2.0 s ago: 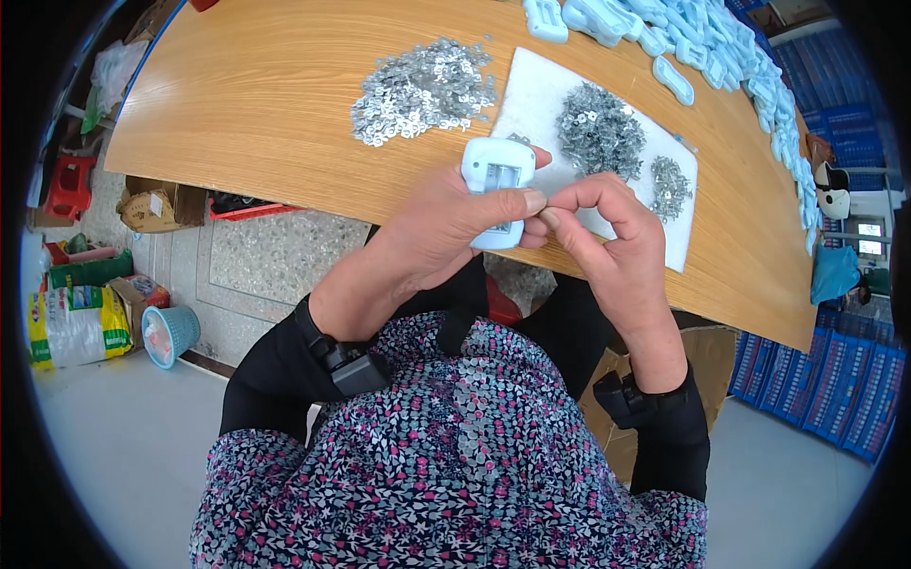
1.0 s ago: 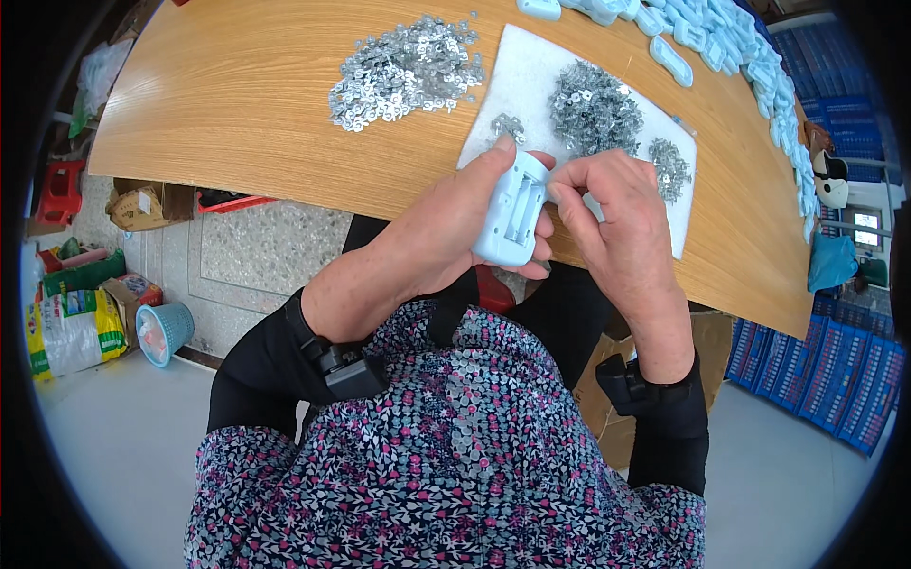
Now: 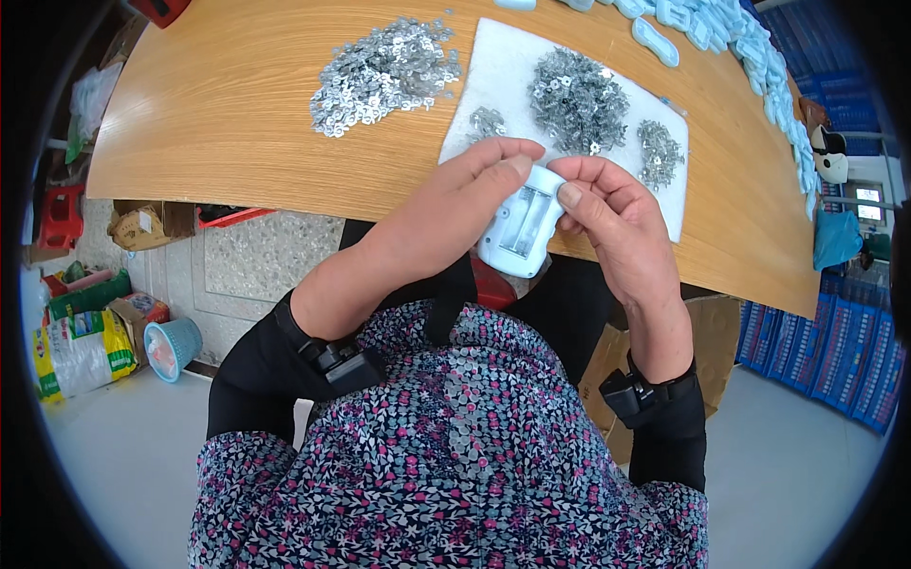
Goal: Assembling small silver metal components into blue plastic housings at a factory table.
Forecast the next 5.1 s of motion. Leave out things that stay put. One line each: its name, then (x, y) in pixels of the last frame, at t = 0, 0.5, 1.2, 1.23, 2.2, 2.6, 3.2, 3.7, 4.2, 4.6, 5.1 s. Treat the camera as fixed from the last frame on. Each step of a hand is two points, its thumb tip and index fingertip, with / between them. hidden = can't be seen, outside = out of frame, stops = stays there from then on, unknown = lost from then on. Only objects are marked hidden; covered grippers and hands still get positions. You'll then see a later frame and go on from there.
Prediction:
light blue plastic housing: (522, 219) (533, 220) (507, 222) (509, 222) (614, 269) hidden hidden hidden hidden hidden hidden
light blue plastic housing: hidden hidden hidden hidden hidden hidden hidden outside (602, 28) (591, 119) (556, 199)
left hand: (514, 165)/(539, 157) (526, 187)/(552, 155) (514, 168)/(573, 202) (514, 168)/(572, 205) (577, 216)/(591, 224) (586, 172)/(594, 179) (541, 6)/outside outside (628, 19)/(618, 35) (585, 56)/(639, 96) (559, 148)/(596, 169)
right hand: (571, 189)/(555, 171) (566, 198)/(553, 176) (569, 194)/(558, 183) (572, 196)/(560, 185) (654, 254)/(640, 241) (702, 369)/(698, 365) (690, 293)/(690, 287) (689, 294)/(688, 285) (680, 264)/(680, 254) (662, 257)/(663, 246) (676, 214)/(676, 200)

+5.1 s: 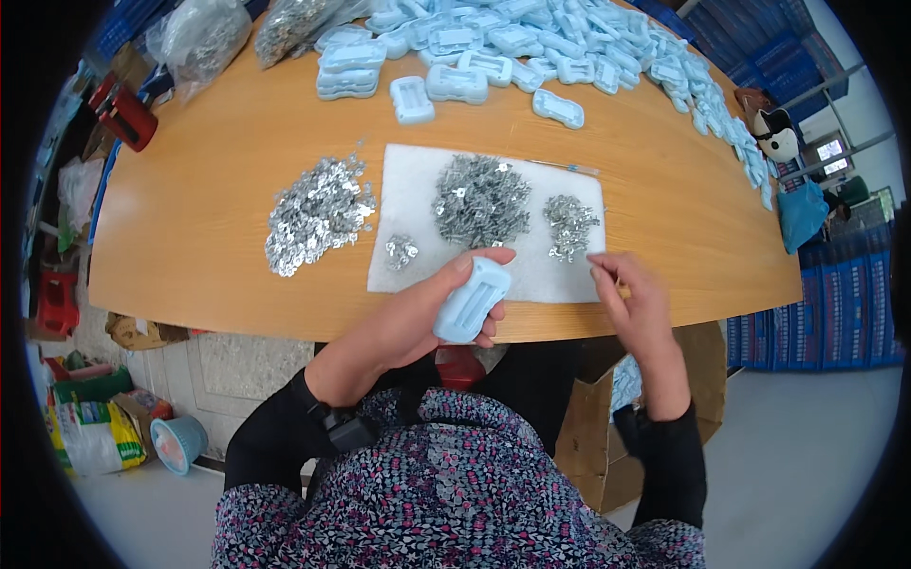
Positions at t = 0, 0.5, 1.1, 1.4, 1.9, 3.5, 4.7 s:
light blue plastic housing: (558, 108) (559, 112) (525, 110) stops
small silver metal contact: hidden hidden hidden (602, 171) (614, 203) (593, 242) (514, 277)
left hand: (464, 257)/(508, 260) (460, 269)/(503, 278) (446, 253)/(496, 265) (440, 252)/(491, 263) (443, 254)/(487, 258) (457, 257)/(496, 269) (463, 247)/(511, 252)
right hand: (599, 276)/(597, 263) (572, 129)/(573, 102) (606, 173)/(605, 163) (609, 177)/(609, 171) (621, 213)/(619, 209) (598, 256)/(600, 248) (530, 275)/(523, 268)

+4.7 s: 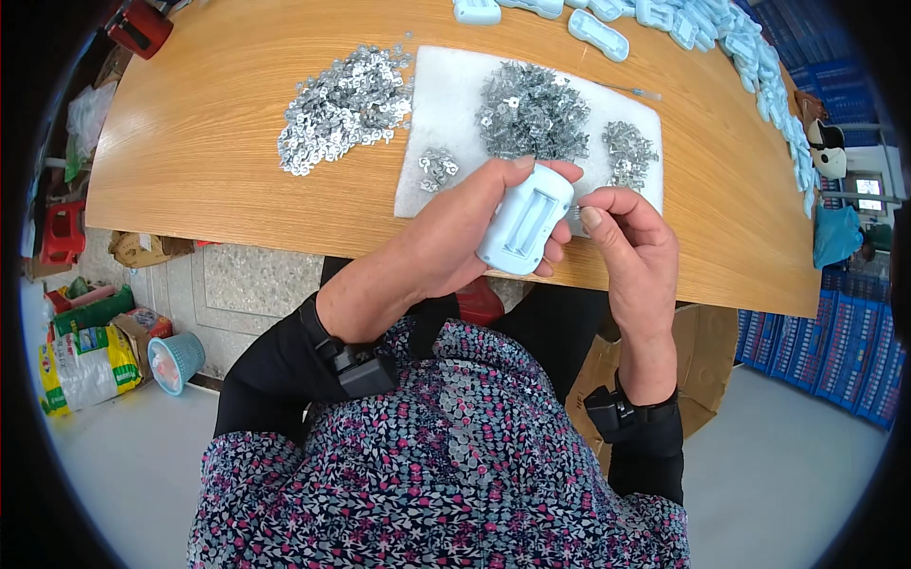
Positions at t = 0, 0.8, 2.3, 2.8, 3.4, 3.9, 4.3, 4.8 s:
light blue plastic housing: (527, 219) (534, 236) (548, 270) (526, 247) (604, 236) (475, 296) (428, 274) (459, 211)
small silver metal contact: hidden hidden hidden hidden hidden hidden (456, 166) (511, 218)
left hand: (522, 163)/(574, 181) (532, 174)/(568, 205) (543, 240)/(575, 214) (541, 204)/(583, 237) (577, 224)/(591, 201) (510, 263)/(533, 274) (441, 228)/(497, 248) (473, 191)/(505, 169)
right hand: (595, 211)/(587, 201) (570, 215)/(565, 206) (592, 241)/(579, 227) (569, 233)/(566, 211) (615, 273)/(625, 238) (559, 232)/(558, 206) (480, 173)/(476, 170) (531, 233)/(525, 211)

